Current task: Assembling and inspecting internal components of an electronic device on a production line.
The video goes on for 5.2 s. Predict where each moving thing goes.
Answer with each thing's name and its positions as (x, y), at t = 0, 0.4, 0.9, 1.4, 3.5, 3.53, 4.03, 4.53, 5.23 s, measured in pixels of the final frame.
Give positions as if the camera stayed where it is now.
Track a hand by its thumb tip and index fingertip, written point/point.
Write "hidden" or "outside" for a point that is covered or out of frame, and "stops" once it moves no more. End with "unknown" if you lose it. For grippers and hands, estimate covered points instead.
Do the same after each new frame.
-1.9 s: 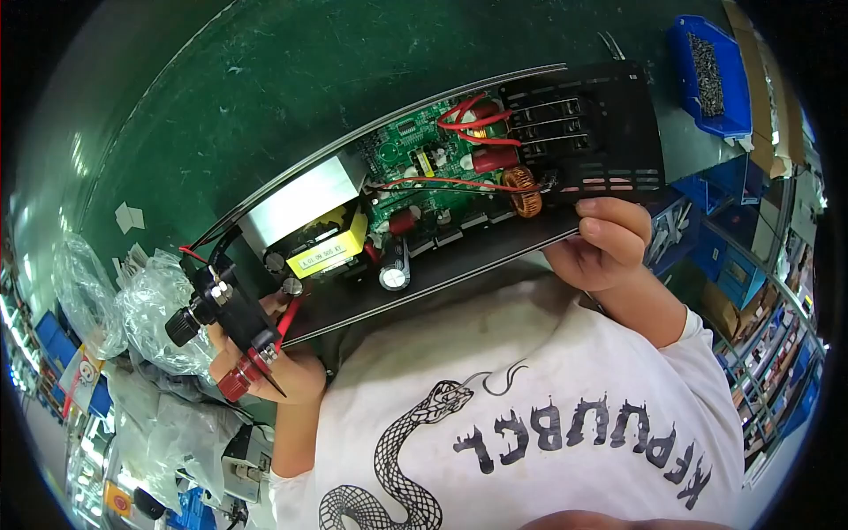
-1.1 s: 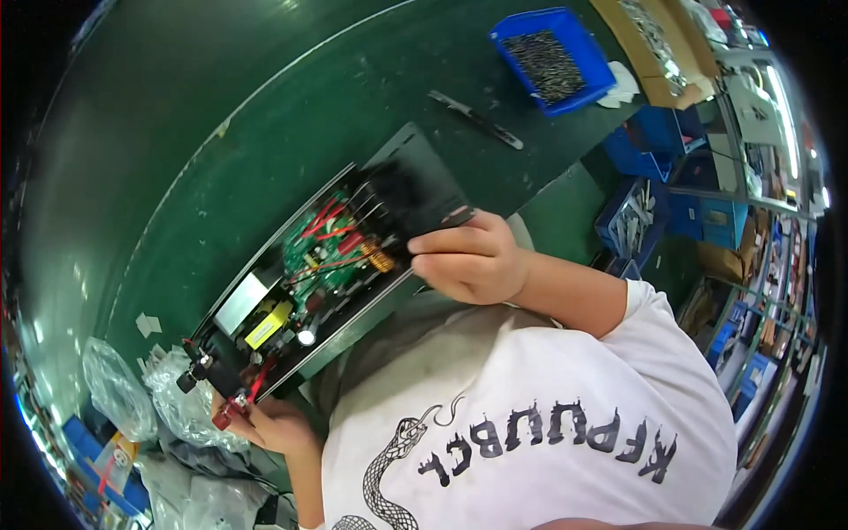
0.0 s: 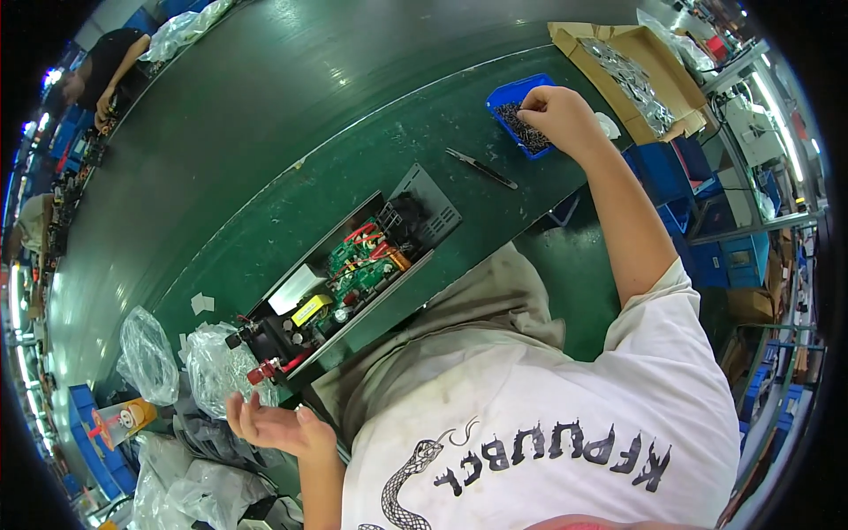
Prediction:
small dark screws: (518, 114) (491, 263) (414, 359) (415, 352) hidden hidden hidden hidden hidden
left hand: (299, 406)/(240, 402) (399, 393)/(397, 383) (411, 368)/(404, 356) (412, 365)/(408, 351) (369, 314)/(359, 300) (370, 314)/(359, 299) (372, 313)/(361, 299) (369, 314)/(362, 300) (368, 331)/(365, 315)
right hand: (525, 112)/(526, 108) (478, 279)/(488, 273) (416, 360)/(420, 356) (426, 362)/(429, 352) (417, 299)/(397, 293) (418, 299)/(398, 293) (418, 297)/(398, 291) (417, 296)/(417, 292) (418, 293)/(410, 277)

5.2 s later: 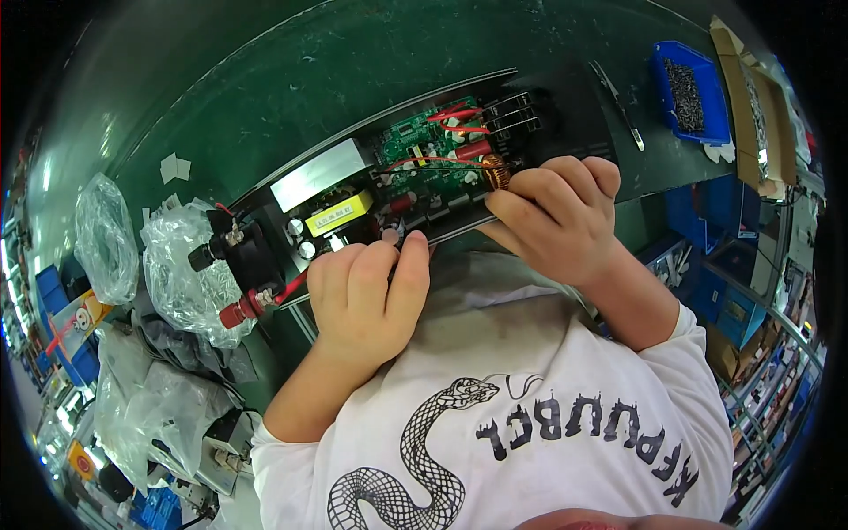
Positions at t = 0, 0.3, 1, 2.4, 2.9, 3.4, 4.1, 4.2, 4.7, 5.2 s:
open black inverter chassis with circuit board: (391, 185) (391, 186) (390, 184) (382, 178) (385, 179) (368, 187) (371, 194) (371, 194) (387, 179) (389, 158)
left hand: (410, 253)/(418, 236) (410, 253)/(414, 236) (410, 249)/(408, 236) (414, 238)/(408, 222) (417, 239)/(415, 231) (423, 286)/(426, 277) (349, 305)/(337, 314) (339, 287)/(320, 284) (367, 268)/(355, 262) (369, 257)/(365, 233)
right hand: (491, 222)/(498, 204) (494, 221)/(496, 206) (495, 223)/(496, 208) (468, 216)/(461, 204) (481, 221)/(486, 201) (530, 200)/(534, 171) (684, 75)/(685, 79) (692, 71)/(691, 76) (629, 197)/(614, 179) (414, 246)/(402, 238)

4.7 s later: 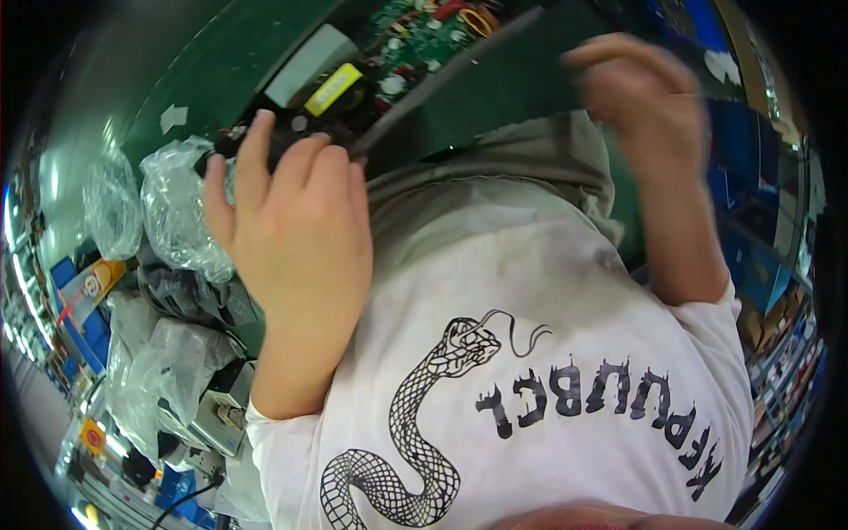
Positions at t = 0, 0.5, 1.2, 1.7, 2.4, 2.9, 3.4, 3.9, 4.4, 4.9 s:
open black inverter chassis with circuit board: (371, 69) (373, 61) (380, 57) (394, 54) (399, 36) (382, 1) hidden hidden hidden hidden
left hand: (355, 159)/(340, 151) (357, 149)/(353, 127) (357, 154)/(359, 130) (365, 154)/(364, 138) (372, 134)/(365, 105) (292, 183)/(275, 188) (323, 165)/(312, 175) (326, 173)/(314, 190) (317, 156)/(305, 164) (305, 165)/(269, 152)
right hand: (631, 75)/(611, 56) (412, 153)/(398, 143) (408, 156)/(402, 148) (414, 157)/(406, 149) (412, 122)/(400, 95) (375, 48)/(369, 30) unknown

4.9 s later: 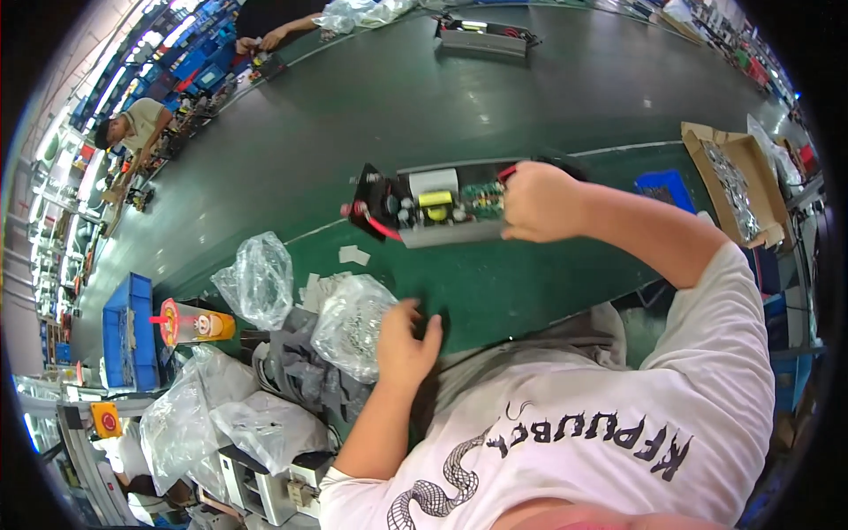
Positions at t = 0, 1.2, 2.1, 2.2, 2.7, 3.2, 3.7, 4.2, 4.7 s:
open black inverter chassis with circuit board: (457, 203) (523, 305) (532, 299) (532, 299) (534, 297) (533, 303) (544, 287) (544, 286) (545, 293)
left hand: (435, 323)/(412, 307) (466, 350)/(442, 327) (532, 329)/(505, 308) (533, 329)/(505, 308) (535, 326)/(507, 305) (483, 370)/(436, 318) (410, 307)/(425, 287) (413, 306)/(415, 311) (420, 321)/(424, 316)
right hand: (511, 237)/(527, 219) (598, 336)/(604, 332) (622, 316)/(619, 323) (620, 317)/(617, 323) (617, 315)/(616, 322) (611, 320)/(613, 323) (602, 325)/(613, 324) stops

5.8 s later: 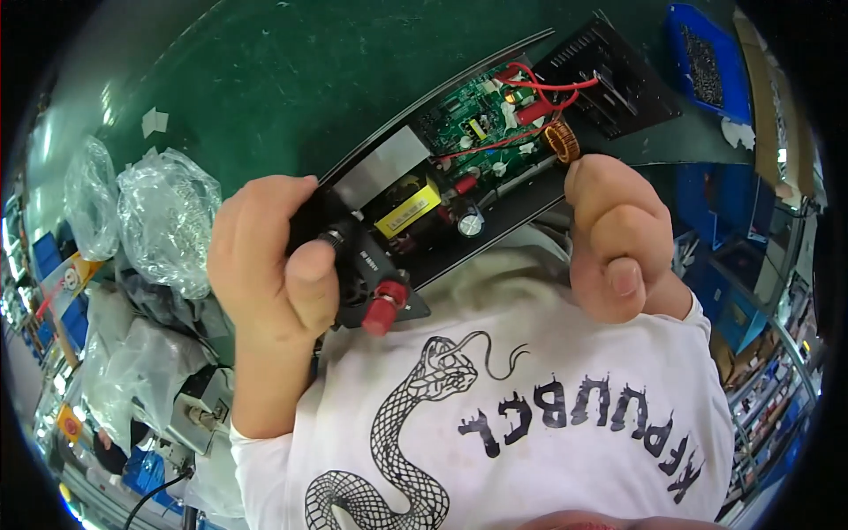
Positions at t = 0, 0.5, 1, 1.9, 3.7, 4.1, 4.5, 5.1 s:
open black inverter chassis with circuit board: (453, 172) (435, 177) (423, 182) (424, 179) (427, 165) (420, 135) (416, 124) (416, 124)
left hand: (325, 233)/(300, 186) (228, 214)/(265, 181) (231, 208)/(254, 173) (235, 196)/(258, 159) (236, 148)/(263, 134) (202, 136)/(231, 115) (189, 147)/(194, 117) (302, 310)/(291, 312)
right hand: (615, 265)/(603, 241) (530, 218)/(564, 176) (536, 216)/(571, 185) (527, 216)/(567, 192) (533, 208)/(551, 187) (508, 204)/(536, 187) (709, 67)/(710, 54) (714, 55)/(711, 48)

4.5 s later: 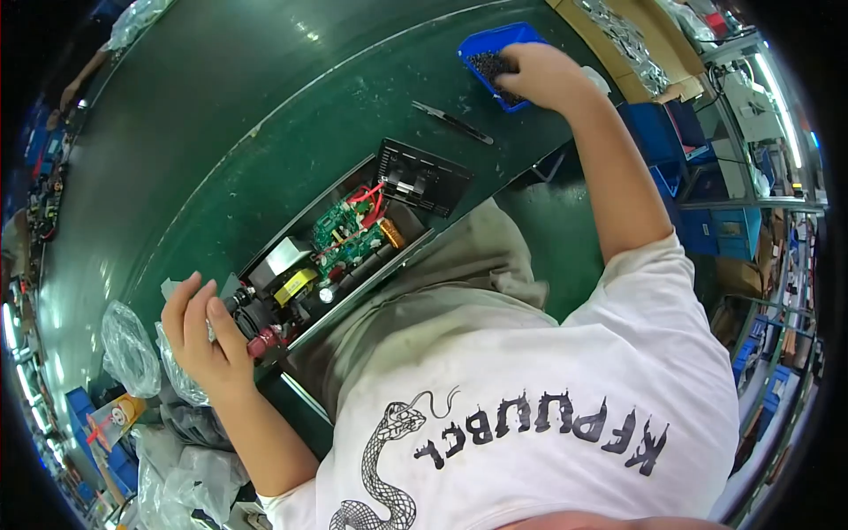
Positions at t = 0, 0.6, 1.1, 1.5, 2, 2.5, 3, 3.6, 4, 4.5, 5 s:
small dark screws: hidden (494, 60) (423, 335) (404, 304) (383, 270) (381, 273) (382, 272) hidden hidden hidden hidden
left hand: (210, 300)/(208, 284) (294, 374)/(284, 369) (402, 359)/(411, 339) (381, 335)/(382, 317) (358, 293)/(354, 290) (356, 292)/(352, 292) (358, 292)/(355, 300) (354, 291)/(347, 286) (362, 298)/(351, 294) (360, 292)/(349, 272) (363, 289)/(354, 278)
right hand: (509, 72)/(507, 60) (499, 62)/(499, 57) (435, 344)/(432, 339) (415, 306)/(420, 301) (399, 272)/(394, 261) (388, 269)/(385, 262) (397, 266)/(399, 259) (406, 258)/(393, 235) (408, 252)/(406, 239) (397, 250)/(382, 239) (393, 248)/(379, 243)

